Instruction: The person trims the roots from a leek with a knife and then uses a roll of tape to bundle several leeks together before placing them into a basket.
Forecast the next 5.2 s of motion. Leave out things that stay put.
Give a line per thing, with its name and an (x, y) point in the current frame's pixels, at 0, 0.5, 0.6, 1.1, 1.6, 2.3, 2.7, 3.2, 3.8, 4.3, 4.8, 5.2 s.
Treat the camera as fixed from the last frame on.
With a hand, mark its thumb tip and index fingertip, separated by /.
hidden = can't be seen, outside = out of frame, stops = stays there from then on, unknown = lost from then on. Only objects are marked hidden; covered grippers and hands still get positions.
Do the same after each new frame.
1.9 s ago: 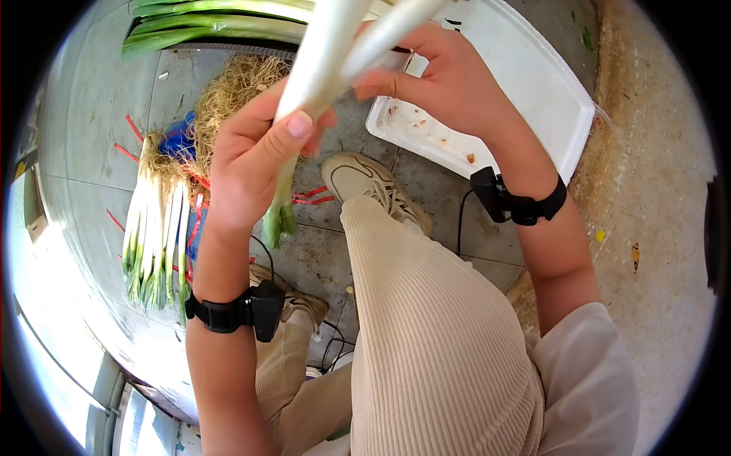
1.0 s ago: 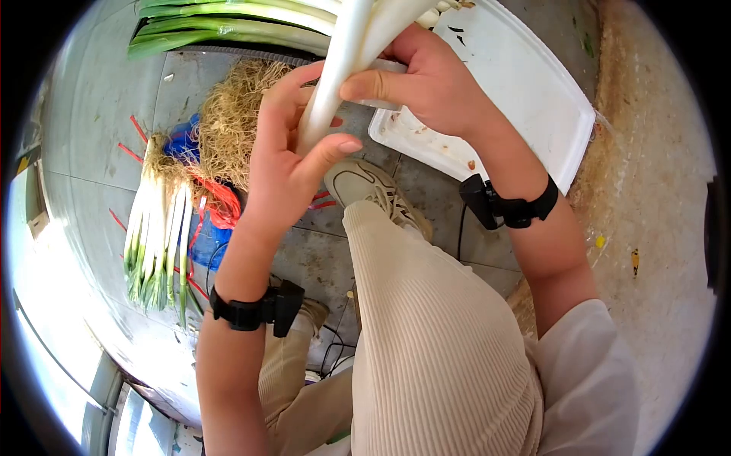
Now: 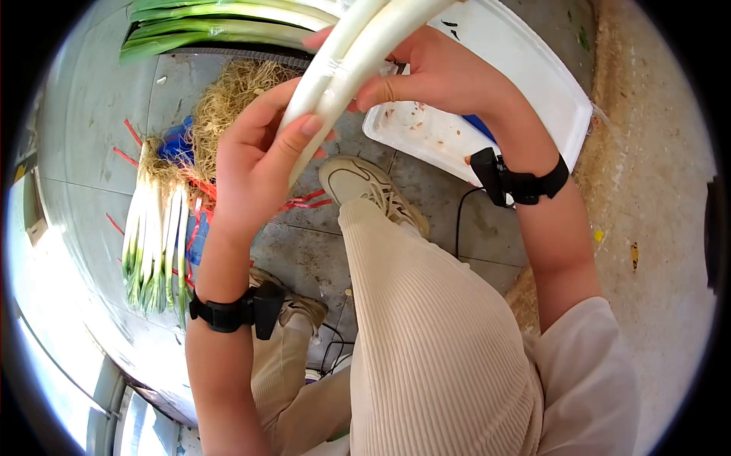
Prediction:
bundle of trimmed leeks: (320, 100) (308, 104) (308, 103) (298, 93) (295, 102) (322, 103) (319, 92) (367, 112) (365, 116) (329, 109) (310, 123) (316, 141)
roll of clear tape: (388, 71) (377, 71) (375, 90) (347, 88) (389, 67) (377, 91) (369, 90) (455, 100) (421, 106) (394, 112) (390, 99) (382, 108)
left hand: (315, 114)/(316, 81) (323, 115)/(297, 69) (331, 123)/(299, 73) (291, 119)/(277, 82) (302, 131)/(296, 96) (333, 131)/(301, 77) (303, 125)/(299, 69) (353, 125)/(367, 61) (367, 150)/(368, 115) (338, 130)/(323, 74) (292, 149)/(296, 81) (312, 177)/(322, 108)
right hand: (357, 103)/(318, 49) (342, 94)/(316, 56) (338, 91)/(319, 57) (317, 98)/(298, 62) (340, 98)/(305, 41) (336, 101)/(328, 85) (334, 99)/(326, 80) (408, 116)/(388, 42) (414, 102)/(395, 66) (379, 79)/(363, 81) (356, 111)/(340, 73) (356, 126)/(330, 81)

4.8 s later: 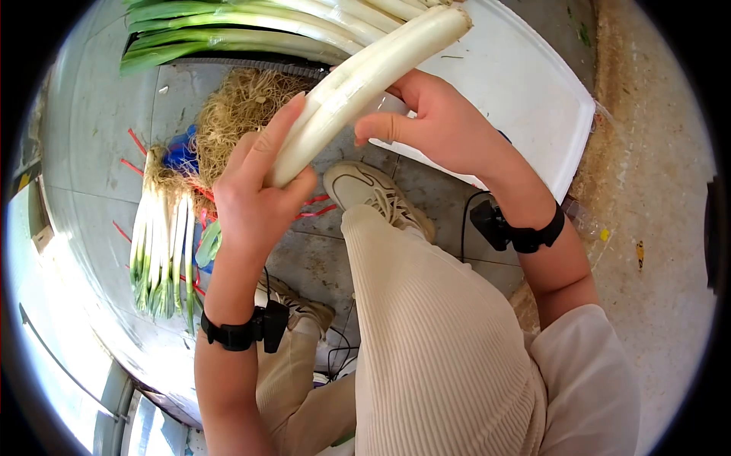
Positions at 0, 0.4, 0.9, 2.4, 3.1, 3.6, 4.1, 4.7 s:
bundle of trimmed leeks: (311, 135) (317, 152) (300, 128) (286, 138) (295, 128) (283, 117) (246, 92) (303, 98)
roll of clear tape: (389, 108) (381, 118) (372, 129) (383, 110) (347, 119) (323, 132) (321, 158) (378, 133)
left hand: (294, 159)/(295, 93) (314, 188)/(322, 118) (299, 145)/(280, 116) (276, 157)/(271, 143) (326, 133)/(299, 111) (343, 119)/(292, 109) (262, 99)/(220, 120) (299, 111)/(271, 95)
right hand: (355, 122)/(338, 83) (356, 137)/(328, 92) (355, 106)/(343, 97) (368, 122)/(349, 85) (320, 117)/(304, 92) (312, 138)/(294, 81) (315, 159)/(307, 89) (364, 79)/(321, 56)

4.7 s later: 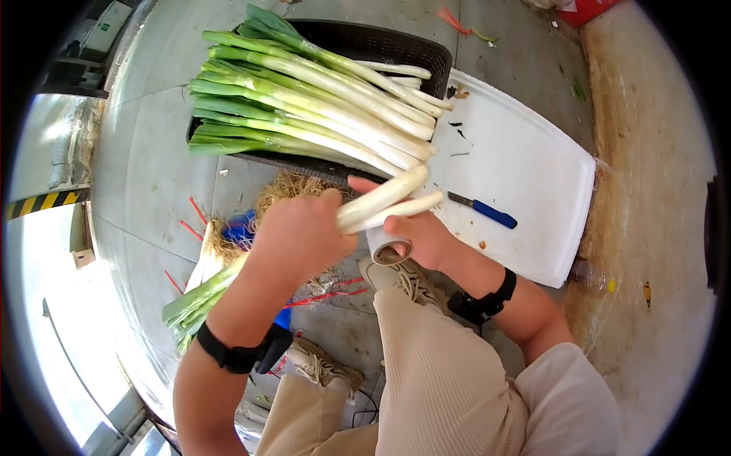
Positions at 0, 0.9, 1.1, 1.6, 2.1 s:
bundle of trimmed leeks: (343, 219) (306, 112) (297, 117) (283, 138) (303, 172)
roll of clear tape: (389, 243) (414, 133) (404, 138) (412, 165) (377, 179)
left hand: (340, 226)/(322, 213) (294, 239)/(289, 219) (266, 259)/(260, 242) (243, 295)/(234, 284) (284, 158)/(304, 167)
right hand: (379, 212)/(353, 186) (426, 98)/(425, 123) (419, 103)/(415, 127) (410, 113)/(385, 142) (377, 138)/(357, 164)

